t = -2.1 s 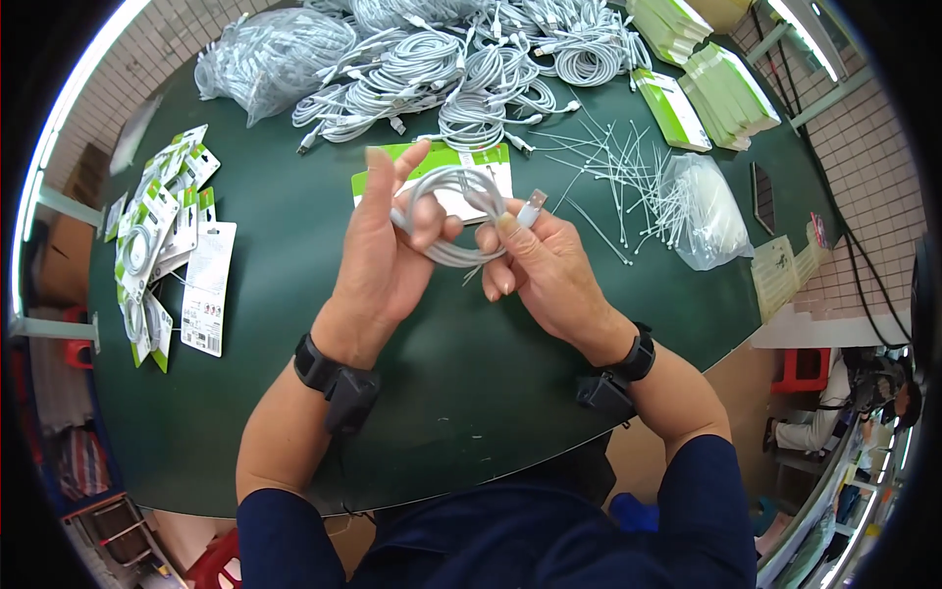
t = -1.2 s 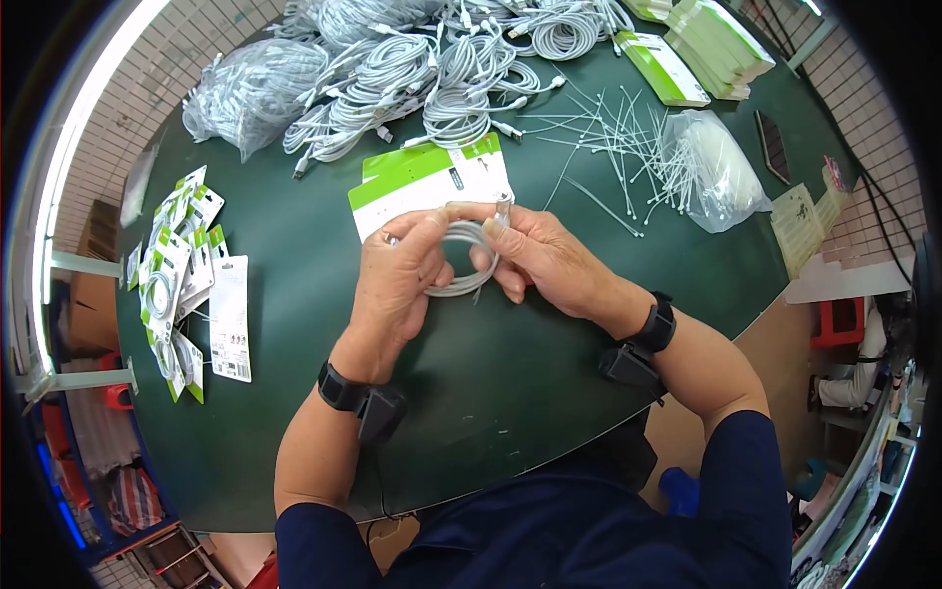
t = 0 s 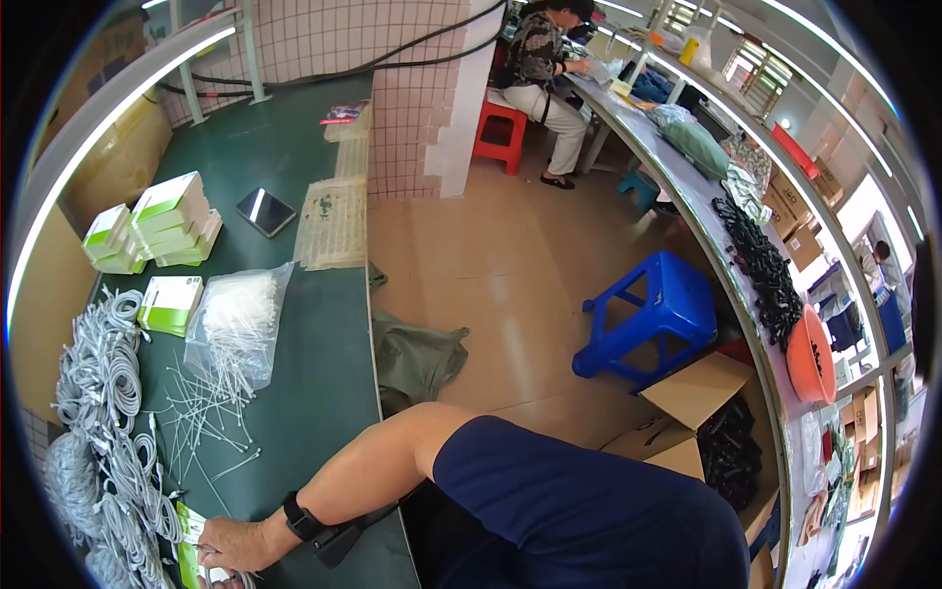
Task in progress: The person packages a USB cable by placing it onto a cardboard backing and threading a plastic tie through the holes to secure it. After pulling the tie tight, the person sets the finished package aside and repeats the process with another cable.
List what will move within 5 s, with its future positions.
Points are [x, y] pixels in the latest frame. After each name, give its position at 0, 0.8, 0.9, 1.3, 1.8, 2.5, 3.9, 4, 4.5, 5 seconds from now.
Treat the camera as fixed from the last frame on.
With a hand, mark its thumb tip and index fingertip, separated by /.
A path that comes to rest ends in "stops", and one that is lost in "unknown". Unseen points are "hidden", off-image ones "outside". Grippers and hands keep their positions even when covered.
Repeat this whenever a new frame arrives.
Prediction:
coiled white USB cable: [230, 579] hidden hidden hidden hidden hidden [226, 570] [236, 578] [254, 581] [264, 582]
left hand: [200, 583]/[203, 559] [174, 498]/[207, 498] [173, 497]/[205, 501] [179, 494]/[183, 497] [184, 510]/[190, 522] [173, 485]/[190, 479] [208, 578]/[197, 560] [214, 584]/[209, 566] [219, 578]/[234, 583] [253, 578]/[239, 568]
right hand: [210, 566]/[218, 567] [203, 501]/[208, 500] [202, 499]/[209, 499] [196, 499]/[199, 495] [197, 504]/[210, 521] [193, 486]/[197, 503] [211, 554]/[240, 560] [219, 566]/[248, 570] [245, 571]/[233, 570] [244, 564]/[262, 568]

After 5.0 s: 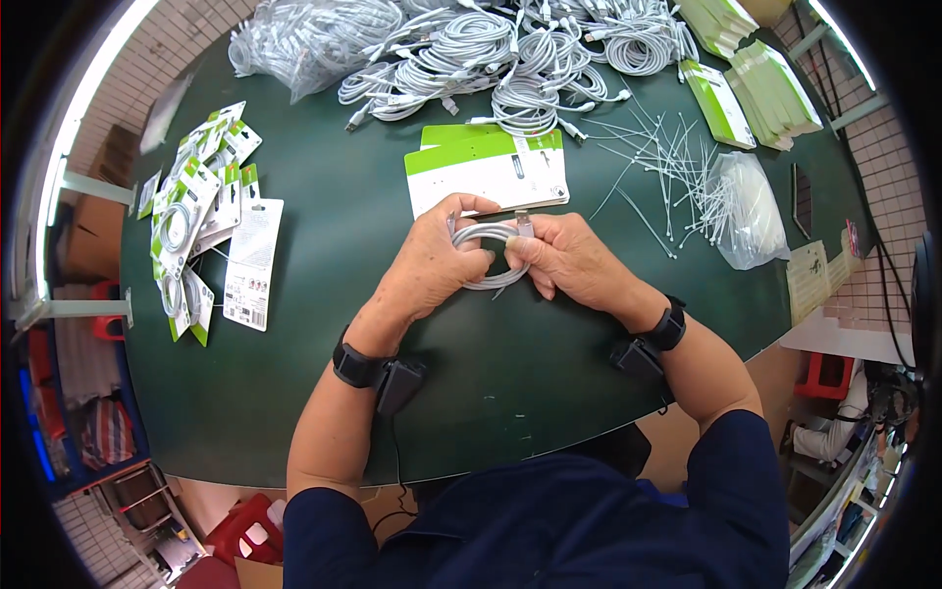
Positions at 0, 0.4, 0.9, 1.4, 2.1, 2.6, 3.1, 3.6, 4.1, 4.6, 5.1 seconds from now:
coiled white USB cable: [489, 255] [484, 263] [472, 262] [507, 186] [504, 164] [501, 171] [531, 221] [526, 226] [524, 190] [592, 134] [598, 125]
left hand: [495, 244]/[490, 216] [474, 257]/[478, 231] [467, 252]/[467, 223] [520, 232]/[499, 128] [527, 227]/[560, 180] [517, 222]/[519, 209] [532, 270]/[548, 256] [502, 279]/[531, 274] [497, 260]/[520, 251] [474, 205]/[473, 138] [463, 204]/[470, 147]
right hand: [514, 232]/[505, 251] [504, 247]/[515, 275] [492, 262]/[508, 285] [538, 172]/[518, 200] [552, 175]/[533, 144] [547, 224]/[547, 213] [552, 273]/[548, 240] [555, 289]/[552, 255] [547, 252]/[549, 235] [592, 181]/[601, 164] [592, 171]/[605, 155]

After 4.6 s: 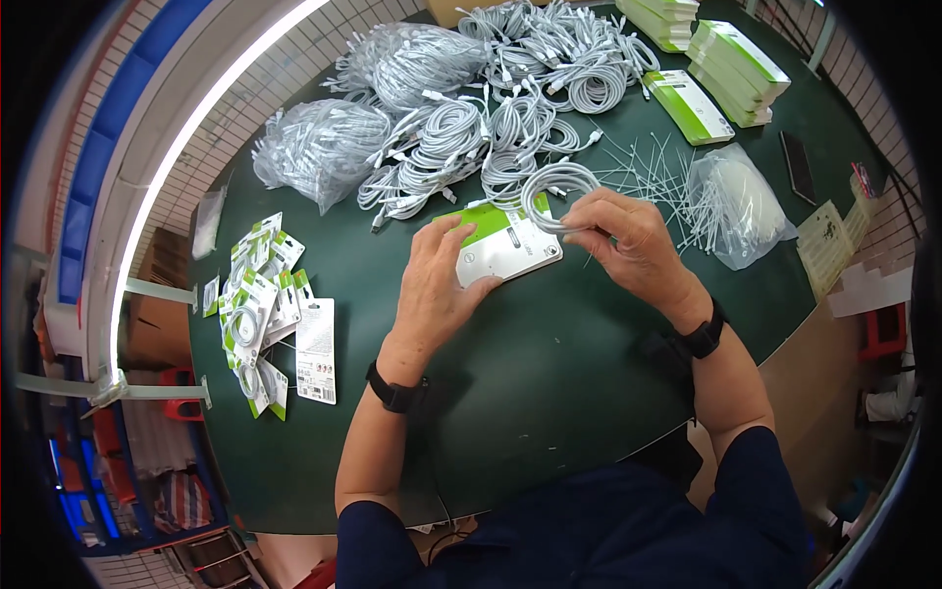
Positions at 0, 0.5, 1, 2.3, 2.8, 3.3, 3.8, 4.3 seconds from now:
coiled white USB cable: [561, 197] [565, 187] [567, 181] [494, 307] [506, 284] [495, 302] stops
green and white backing card: [500, 247] [500, 249] [503, 254] [491, 338] [493, 305] [484, 316] stops
left hand: [490, 279]/[472, 225] [482, 278]/[476, 229] [442, 273]/[456, 254] [483, 355]/[504, 337] [498, 327]/[512, 305] [491, 308]/[496, 298] [493, 311]/[486, 297] [488, 307]/[487, 299]
right hand: [573, 238]/[574, 222] [572, 228]/[577, 212] [579, 225]/[582, 209] [522, 343]/[515, 333] [532, 320]/[529, 306] [520, 338]/[515, 325] stops

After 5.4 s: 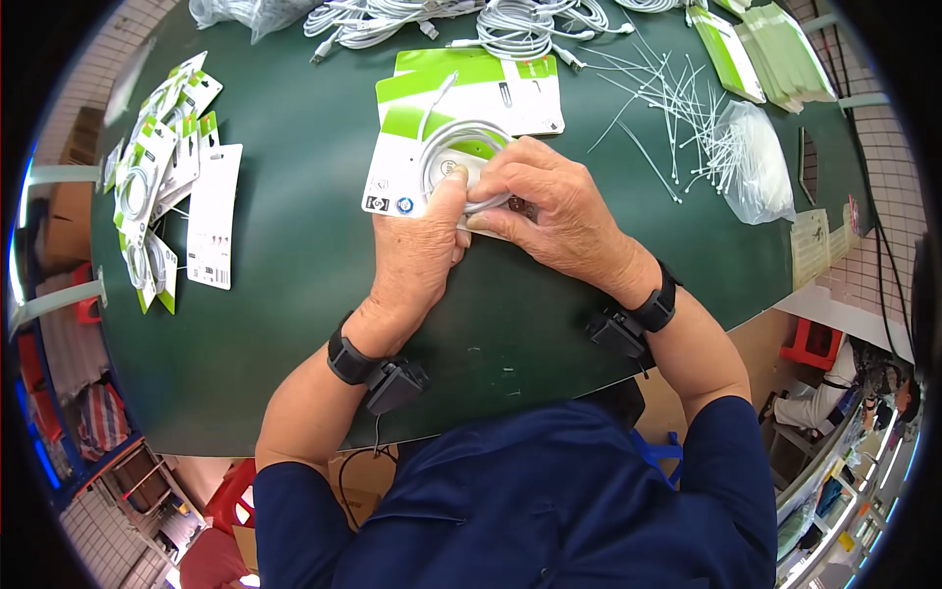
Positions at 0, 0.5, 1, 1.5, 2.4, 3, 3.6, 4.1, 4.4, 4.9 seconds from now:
coiled white USB cable: [468, 165] [463, 162] [463, 160] [448, 153] [429, 148] [421, 180] [514, 303] [583, 349] [591, 361] [623, 409]
green and white backing card: [462, 172] [454, 169] [452, 174] [453, 164] [439, 154] [421, 167] [501, 268] [528, 316] [534, 329] [540, 339]
white plastic zip tie: [649, 159] [649, 159] [649, 159] [640, 161] [626, 164] [625, 121] [614, 125] [578, 145] [558, 127] [556, 124]
left hand: [459, 164]/[452, 152] [456, 169]/[445, 149] [452, 170]/[448, 150] [438, 158]/[427, 143] [420, 154]/[406, 136] [414, 184]/[386, 155] [476, 290]/[491, 231] [499, 332]/[533, 293] [503, 340]/[543, 304] [509, 349]/[559, 322]
right hand: [487, 216]/[483, 190] [491, 216]/[482, 191] [489, 217]/[478, 190] [569, 148]/[569, 119] [631, 168]/[638, 163] [618, 84]/[612, 83] [586, 120]/[569, 104] [563, 160]/[556, 154] [568, 147]/[572, 148] [572, 139]/[575, 148]

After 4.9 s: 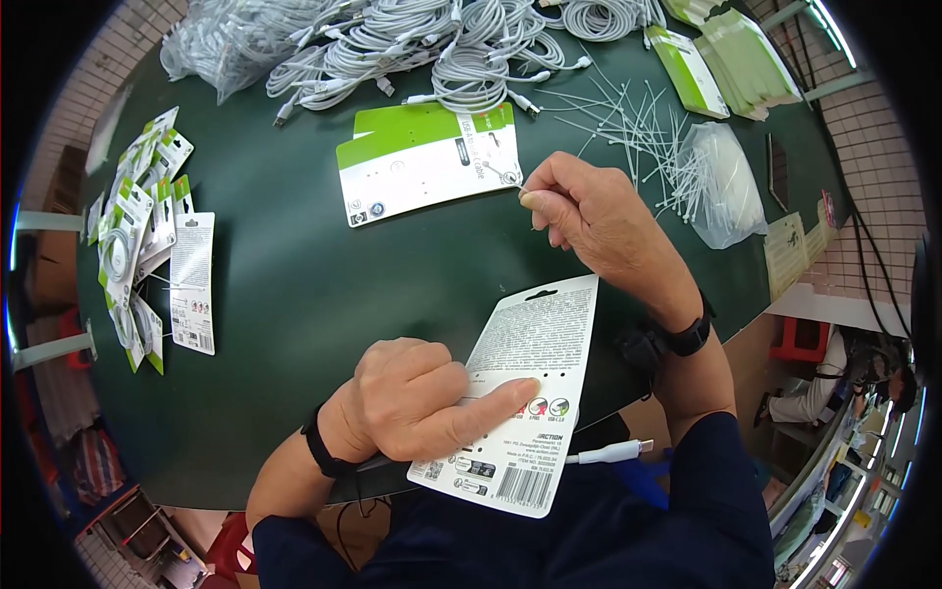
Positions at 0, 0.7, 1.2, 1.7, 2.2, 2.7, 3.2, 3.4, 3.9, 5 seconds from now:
coiled white USB cable: [596, 455] [634, 480] [634, 479] [630, 470] [634, 462] [473, 313] [436, 170] [446, 169] [449, 164] [469, 173]
green and white backing card: [512, 398] [538, 420] [535, 426] [533, 429] [528, 425] [414, 297] [444, 168] [452, 168] [452, 160] [463, 169]
white plastic zip tie: [515, 184] [544, 265] [530, 322] [516, 369] [510, 353] [483, 314] [453, 270] [459, 262] [450, 279] [477, 266]
left hand: [485, 406]/[528, 383] [509, 418]/[556, 399] [511, 417]/[551, 400] [512, 408]/[539, 389] [506, 399]/[532, 376] [467, 328]/[441, 262] [421, 175]/[402, 154] [436, 174]/[415, 153] [436, 173]/[414, 151] [452, 186]/[432, 156]
right hand: [533, 196]/[537, 204] [546, 263]/[543, 257] [519, 347]/[520, 328] [515, 381]/[518, 371] [513, 376]/[510, 360] [578, 180]/[591, 149] [484, 258]/[463, 253] [486, 247]/[471, 237] [475, 284]/[460, 278] [474, 235]/[474, 234]

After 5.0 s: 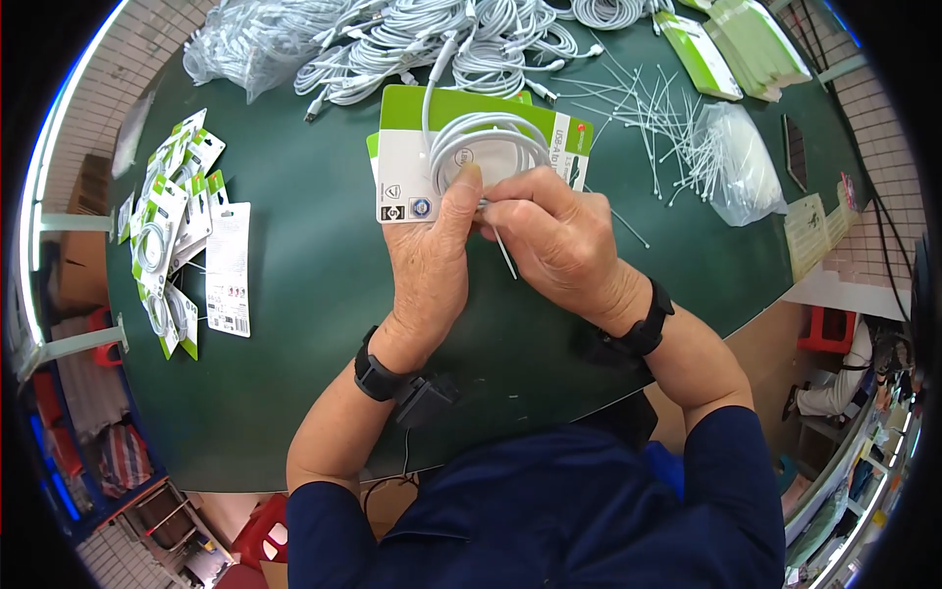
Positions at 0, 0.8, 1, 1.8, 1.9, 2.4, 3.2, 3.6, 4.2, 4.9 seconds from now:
white plastic zip tie: [499, 243] [496, 266] [497, 270] [488, 280] [490, 279] [490, 286] [481, 228] [512, 178] [506, 211] [511, 238]
left hand: [473, 172]/[454, 146] [474, 172]/[439, 127] [472, 168]/[447, 131] [472, 177]/[442, 133] [474, 173]/[443, 134] [473, 169]/[441, 131] [480, 173]/[451, 138] [481, 181]/[462, 152] [489, 187]/[475, 165] [490, 179]/[476, 162]
right hand: [497, 218]/[496, 215] [499, 238]/[495, 231] [498, 243]/[493, 236] [486, 257]/[489, 251] [485, 257]/[491, 253] [477, 261]/[489, 258] [493, 239]/[501, 238] [514, 197]/[512, 182] [526, 208]/[499, 199] [529, 230]/[527, 226]

